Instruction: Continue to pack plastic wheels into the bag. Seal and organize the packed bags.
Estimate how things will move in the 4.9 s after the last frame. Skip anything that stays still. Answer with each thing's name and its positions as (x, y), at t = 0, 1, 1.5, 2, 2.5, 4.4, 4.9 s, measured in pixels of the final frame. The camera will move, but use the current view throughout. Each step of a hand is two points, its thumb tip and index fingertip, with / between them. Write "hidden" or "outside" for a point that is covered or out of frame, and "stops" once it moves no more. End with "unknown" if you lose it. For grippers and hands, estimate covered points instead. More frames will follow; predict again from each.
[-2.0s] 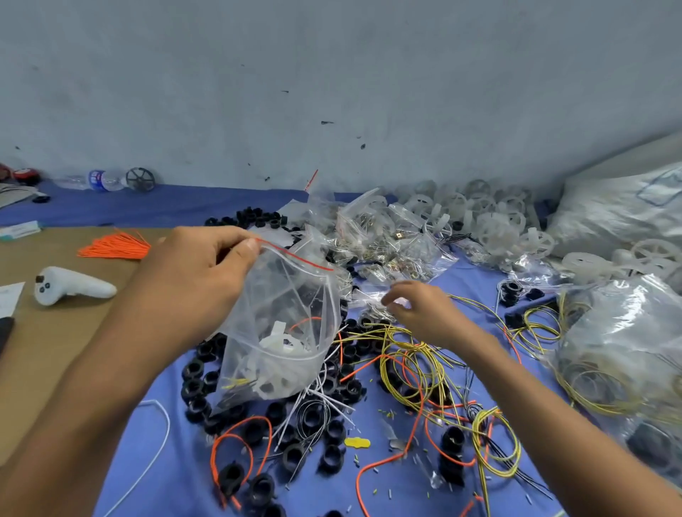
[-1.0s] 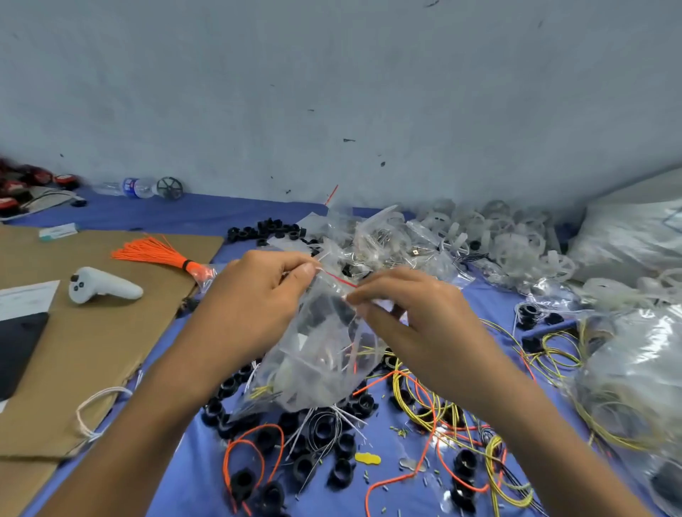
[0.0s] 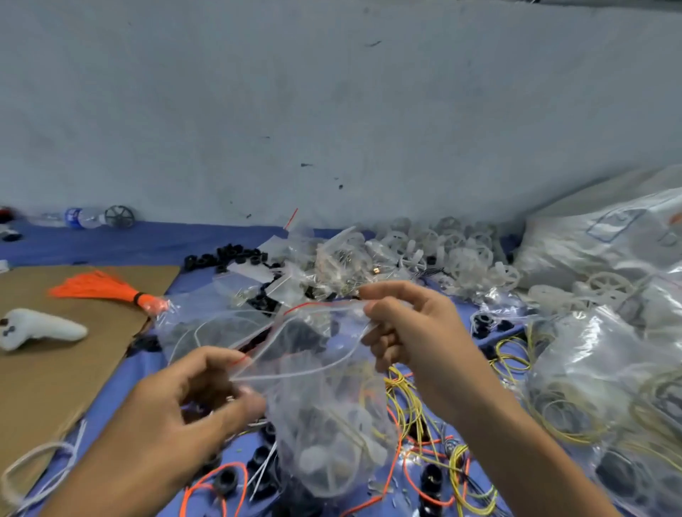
clear zip bag with red seal: (323, 400) (326, 429) (324, 430) (321, 428) (302, 425) hidden hidden
left hand: (274, 406)/(254, 370) (279, 379)/(277, 366) (281, 378)/(280, 371) (280, 375)/(278, 368) (248, 366)/(242, 356) unknown
right hand: (369, 314)/(356, 300) (274, 372)/(278, 366) (286, 375)/(298, 361) (310, 360)/(320, 357) (342, 350)/(350, 347) unknown

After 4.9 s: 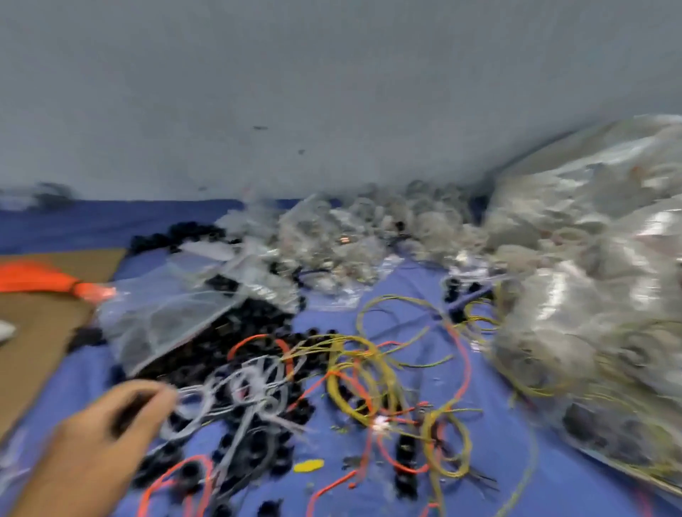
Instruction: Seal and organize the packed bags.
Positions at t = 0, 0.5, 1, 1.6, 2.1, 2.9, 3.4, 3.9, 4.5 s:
clear zip bag with red seal: (165, 314) (162, 302) (192, 345) (236, 414) (161, 465) (42, 384) (150, 364) (189, 364) (236, 385)
coiled white cable: (190, 410) (190, 410) (190, 410) (190, 410) (191, 406) (194, 399) (341, 303) (403, 258) (248, 418)

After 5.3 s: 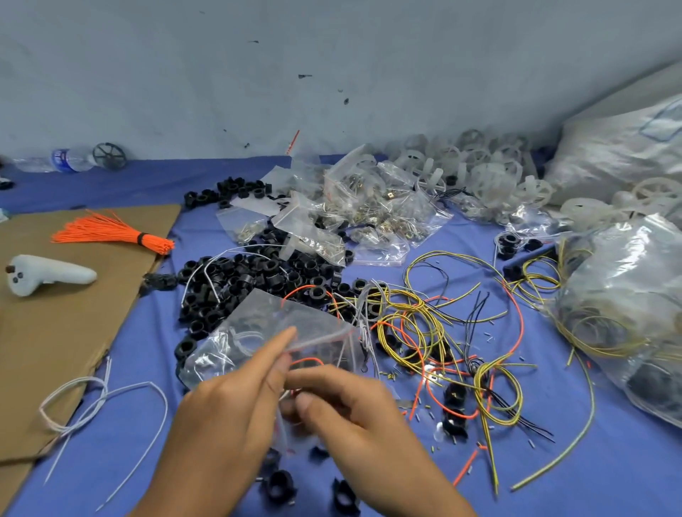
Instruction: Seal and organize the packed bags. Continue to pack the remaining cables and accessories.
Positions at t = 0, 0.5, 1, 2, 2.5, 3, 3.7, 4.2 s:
clear zip bag with red seal: (279, 352) (282, 351) (282, 345) (287, 347) (281, 351) (302, 361) (313, 364) (307, 363)
coiled white cable: (247, 346) (274, 365) (271, 367) (276, 365) hidden hidden (292, 365) (290, 367)
coiled yellow cable: (407, 333) (403, 333) (404, 333) (500, 198) (301, 368) (257, 366) (291, 336) (292, 336)
coiled yellow cable: (498, 393) (498, 393) (498, 393) (498, 393) (498, 393) (498, 393) (491, 393) (435, 322)
left hand: (281, 353)/(303, 325) (264, 342)/(285, 304) (264, 343)/(283, 297) (268, 335)/(286, 294) (330, 393)/(336, 357) (324, 398)/(340, 352) (260, 342)/(278, 309) (255, 338)/(272, 309)
right hand: (303, 401)/(273, 380) (412, 300)/(406, 297) (433, 299)/(427, 303) (520, 201)/(528, 178) (326, 382)/(309, 390) (316, 361)/(319, 369) (473, 392)/(474, 367) (519, 337)/(509, 302)

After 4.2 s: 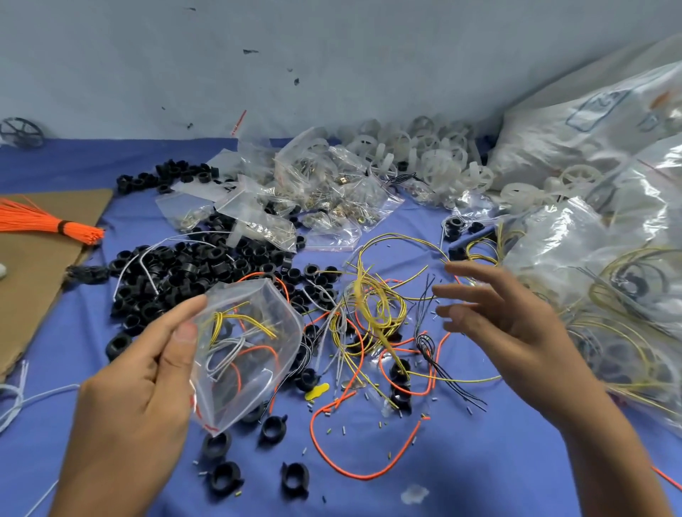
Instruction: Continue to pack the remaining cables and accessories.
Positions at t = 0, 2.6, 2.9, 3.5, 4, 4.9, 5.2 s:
clear zip bag with red seal: (243, 350) hidden (220, 355) (223, 327) hidden hidden hidden
coiled white cable: (222, 355) hidden (187, 362) (216, 338) hidden hidden hidden
coiled yellow cable: (229, 323) hidden (202, 323) (200, 328) hidden hidden hidden
thin black wire bundle: (426, 346) hidden (209, 392) (195, 324) hidden hidden hidden
right hand: (454, 311)/(445, 279) (275, 289)/(279, 296) (270, 261)/(271, 269) (257, 310)/(235, 311) unknown

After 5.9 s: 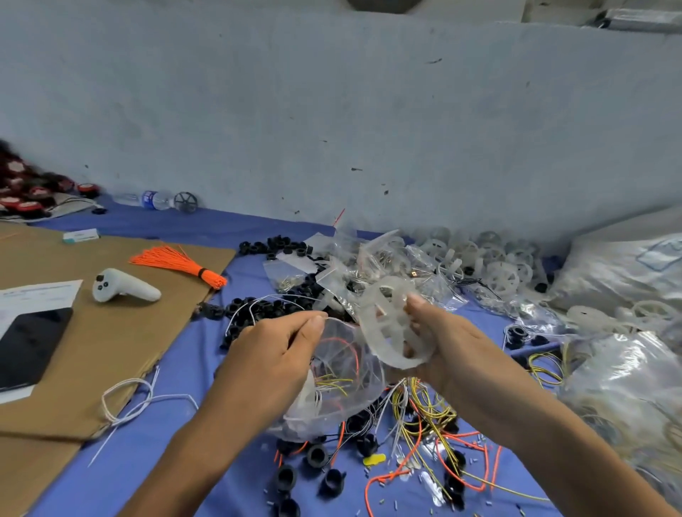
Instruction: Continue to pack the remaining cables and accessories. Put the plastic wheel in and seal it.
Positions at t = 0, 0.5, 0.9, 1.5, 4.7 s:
clear zip bag with red seal: (332, 382) (302, 365) (254, 337) (243, 333) hidden
coiled yellow cable: (330, 384) (302, 361) (284, 347) (264, 331) hidden
white plastic wheel with axle: (302, 397) (287, 391) (269, 371) (259, 364) hidden
white plastic wheel with axle: (395, 322) (524, 332) (533, 392) (523, 408) hidden
left hand: (318, 314)/(332, 312) (276, 298)/(299, 304) (217, 270)/(234, 286) (197, 271)/(214, 284) unknown
right hand: (407, 301)/(366, 327) (494, 322)/(467, 335) (503, 383)/(497, 400) (487, 345)/(465, 351) unknown

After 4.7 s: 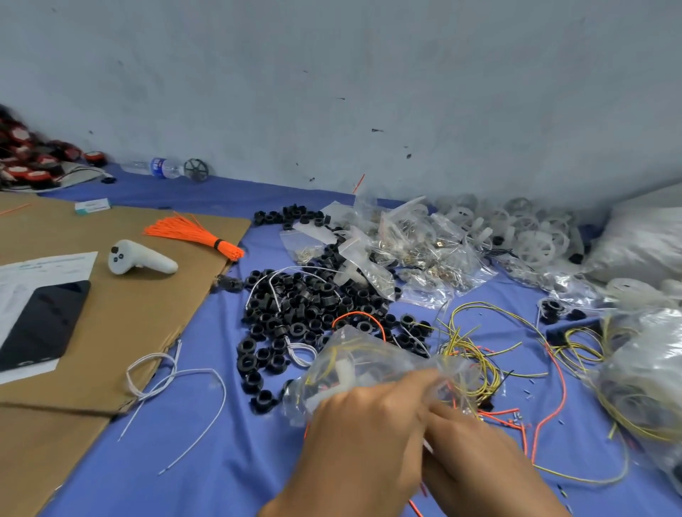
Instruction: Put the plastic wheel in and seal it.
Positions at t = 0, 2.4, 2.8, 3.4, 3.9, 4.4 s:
clear zip bag with red seal: hidden hidden (364, 315) (367, 328) (358, 328) (343, 334)
white plastic wheel with axle: hidden hidden (346, 351) (337, 378) (329, 383) (324, 381)
white plastic wheel with axle: hidden hidden (360, 339) (358, 355) (347, 356) (343, 354)
small packet of metal hardware: hidden (419, 291) (467, 263) (466, 212) (486, 161) (346, 324)

